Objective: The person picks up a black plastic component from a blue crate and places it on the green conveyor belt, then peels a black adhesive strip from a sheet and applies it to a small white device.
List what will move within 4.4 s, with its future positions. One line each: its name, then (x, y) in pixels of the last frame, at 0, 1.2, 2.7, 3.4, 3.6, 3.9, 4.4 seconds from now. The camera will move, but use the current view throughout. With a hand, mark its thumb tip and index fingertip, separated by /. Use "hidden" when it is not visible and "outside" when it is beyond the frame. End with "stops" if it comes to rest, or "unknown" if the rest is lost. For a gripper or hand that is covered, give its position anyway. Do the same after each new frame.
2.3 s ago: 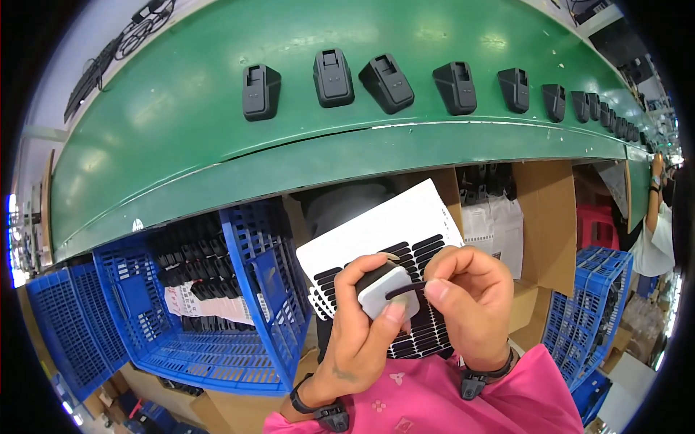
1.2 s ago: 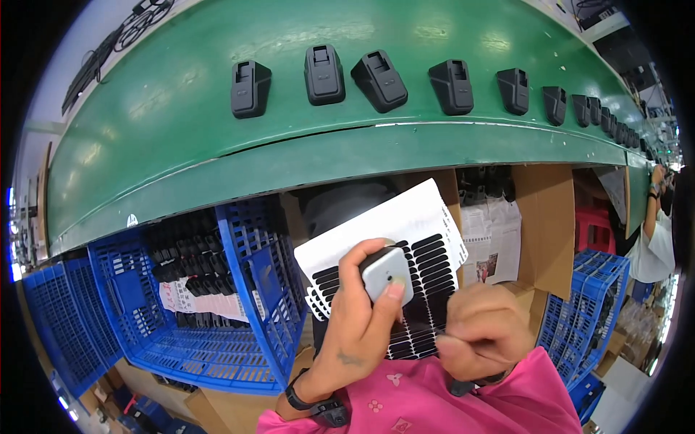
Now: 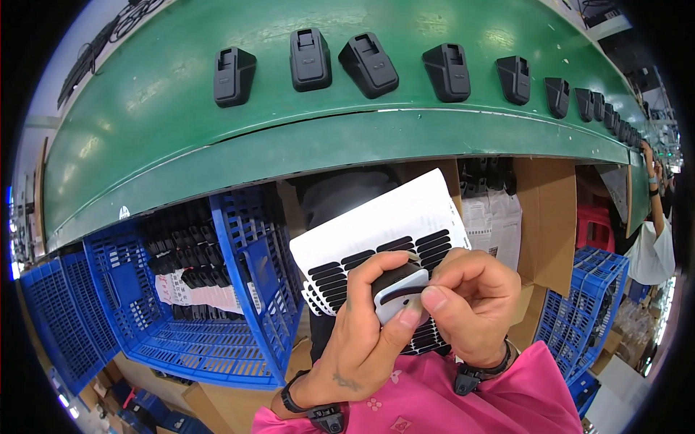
black device with white base: (400, 293) (395, 293) (302, 294) (260, 269) (301, 306) (371, 328) (378, 317)
sheet of black adhesive strips: (380, 247) (380, 247) (403, 246) (386, 260) stops
black adhesive strip: (402, 293) (392, 282) hidden hidden hidden hidden hidden
black adhesive strip: hidden hidden hidden hidden (322, 347) (380, 337) (381, 324)
left hand: (415, 308)/(395, 255) (390, 299)/(387, 251) (284, 287)/(317, 265) (233, 302)/(245, 262) (338, 325)/(306, 278) (391, 340)/(368, 279) (385, 333)/(375, 276)
right hand: (430, 294)/(440, 289) (428, 279)/(440, 277) (348, 283)/(346, 264) (323, 341)/(324, 332) (355, 350)/(355, 338) (411, 339)/(415, 327) (413, 324)/(416, 310)

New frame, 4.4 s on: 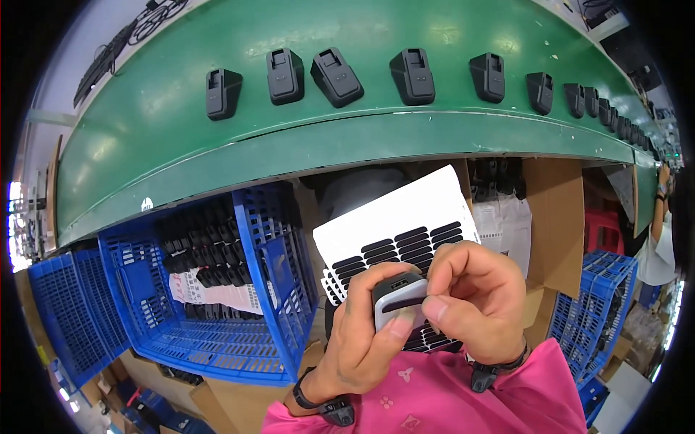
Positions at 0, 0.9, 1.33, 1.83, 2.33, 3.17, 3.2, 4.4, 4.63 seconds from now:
black device with white base: (399, 302) (401, 294) (398, 292) (366, 309) (181, 271) hidden hidden hidden hidden
black device with white base: (223, 93) (223, 93) (223, 93) (223, 93) (223, 93) (223, 93) (223, 93) (364, 268) (394, 285)
sheet of black adhesive strips: (396, 245) (396, 245) (396, 245) (396, 245) (396, 245) (396, 245) (396, 245) (403, 257) (398, 250)
black adhesive strip: (403, 304) (402, 289) (394, 278) hidden hidden hidden hidden hidden hidden
left hand: (405, 317)/(396, 263) (398, 305)/(396, 258) (384, 294)/(397, 257) (339, 337)/(338, 274) (197, 281)/(192, 274) (185, 257)/(182, 257) (182, 251)/(176, 249) (371, 280)/(356, 230) (401, 299)/(385, 241)
right hand: (433, 303)/(435, 291) (426, 292)/(434, 281) (454, 266)/(437, 256) (396, 269)/(378, 271) (339, 290)/(335, 280) (540, 199)/(537, 195) (531, 203)/(528, 198) (432, 253)/(440, 251) (462, 278)/(471, 271)

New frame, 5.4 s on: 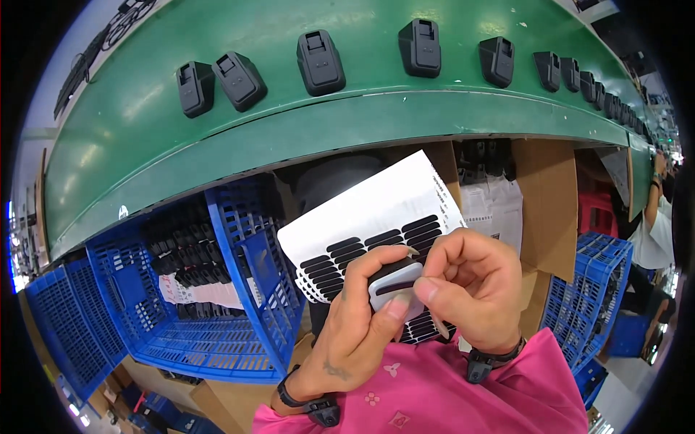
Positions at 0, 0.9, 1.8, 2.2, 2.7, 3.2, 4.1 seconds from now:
black device with white base: (396, 289) (395, 284) (385, 317) (308, 288) (318, 272) (347, 304) (384, 298)
sheet of black adhesive strips: (375, 237) (375, 237) (375, 237) (375, 237) (387, 247) (386, 297) (386, 297)
black adhesive strip: hidden hidden hidden hidden hidden (397, 308) (383, 298)
left hand: (405, 298)/(395, 250) (404, 293)/(395, 246) (378, 336)/(364, 286) (263, 288)/(304, 259) (287, 278)/(310, 245) (361, 324)/(348, 273) (403, 309)/(385, 267)
right hand: (427, 284)/(432, 276) (418, 273)/(426, 267) (403, 326)/(417, 306) (372, 256)/(375, 217) (381, 241)/(393, 229) (426, 300)/(431, 291) (414, 297)/(418, 286)

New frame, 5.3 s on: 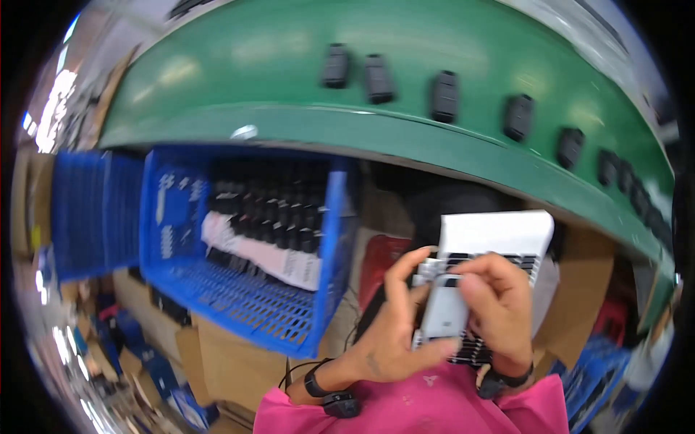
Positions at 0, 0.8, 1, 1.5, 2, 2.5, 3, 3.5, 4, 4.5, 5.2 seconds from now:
black device with white base: (444, 307) (221, 240) (233, 230) (230, 230) hidden hidden hidden hidden hidden hidden hidden
black device with white base: (337, 65) (337, 65) (337, 65) (337, 65) (337, 65) (313, 56) (476, 271) (465, 281) (481, 300) (481, 303) (471, 290)
black adhesive strip: hidden hidden hidden hidden hidden hidden hidden (514, 293) (505, 295) (503, 294) (485, 275)
left hand: (455, 340)/(428, 257) (227, 238)/(219, 238) (229, 226)/(225, 228) (236, 235)/(226, 230) (219, 148)/(213, 140) (323, 63)/(306, 34) (486, 287)/(476, 236) (486, 296)/(477, 243) (499, 309)/(500, 266) (501, 311)/(498, 270) (491, 289)/(488, 255)
right hand: (468, 276)/(459, 271) (315, 145)/(284, 121) (317, 149)/(287, 121) (315, 150)/(287, 121) (308, 163)/(287, 129) (504, 286)/(527, 265) (501, 265)/(516, 254) (525, 303)/(531, 299) (526, 303)/(525, 299) (524, 300)/(524, 296) (501, 299)/(504, 295)

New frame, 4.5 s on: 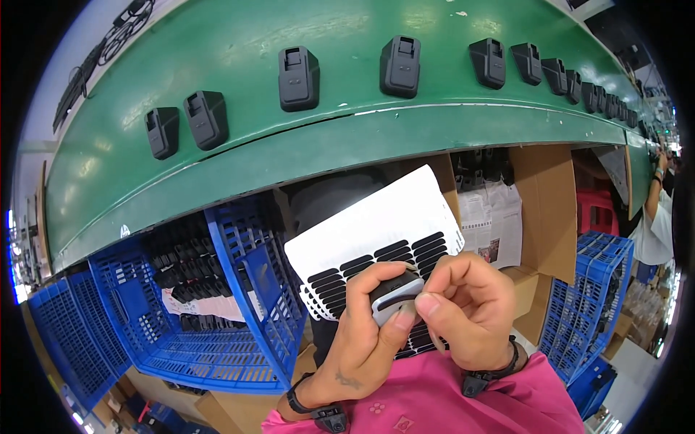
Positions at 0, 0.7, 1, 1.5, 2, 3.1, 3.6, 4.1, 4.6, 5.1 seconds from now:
black device with white base: (397, 299) (381, 289) (373, 322) (309, 327) (301, 313) (374, 314) (373, 311) (371, 310) (296, 327) (158, 314)
black adhesive strip: (396, 301) (374, 279) hidden hidden hidden hidden hidden hidden hidden hidden
black adhesive strip: hidden hidden hidden hidden hidden (373, 318) (370, 314) (368, 310) (285, 290) hidden
left hand: (411, 312)/(393, 264) (384, 295)/(374, 250) (376, 338)/(362, 293) (274, 331)/(303, 285) (258, 319)/(297, 279) (384, 329)/(362, 284) (383, 326)/(360, 282) (378, 324)/(359, 283) (325, 381)/(256, 317) (163, 308)/(163, 312)
right hand: (429, 299)/(430, 291) (413, 292)/(420, 284) (395, 330)/(399, 308) (374, 268)/(377, 247) (381, 261)/(387, 249) (403, 316)/(408, 308) (401, 312)/(403, 304) (401, 296)/(411, 299) (286, 290)/(293, 307) (162, 222)/(133, 218)

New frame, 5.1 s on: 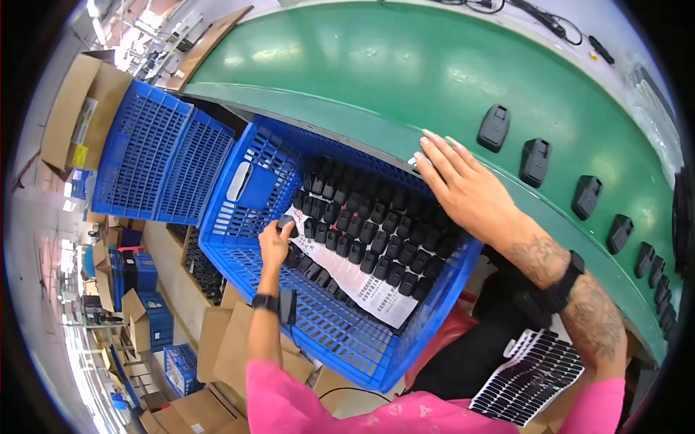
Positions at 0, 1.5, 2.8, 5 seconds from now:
black device with white base: (493, 127) (534, 265) (550, 362) (505, 346)
left hand: (296, 225)/(289, 227) (533, 257)/(530, 221) (555, 373)/(567, 340) (512, 338)/(514, 321)
right hand: (448, 189)/(428, 157) (565, 352)/(585, 338) (579, 370)/(579, 371) (541, 347)/(560, 329)

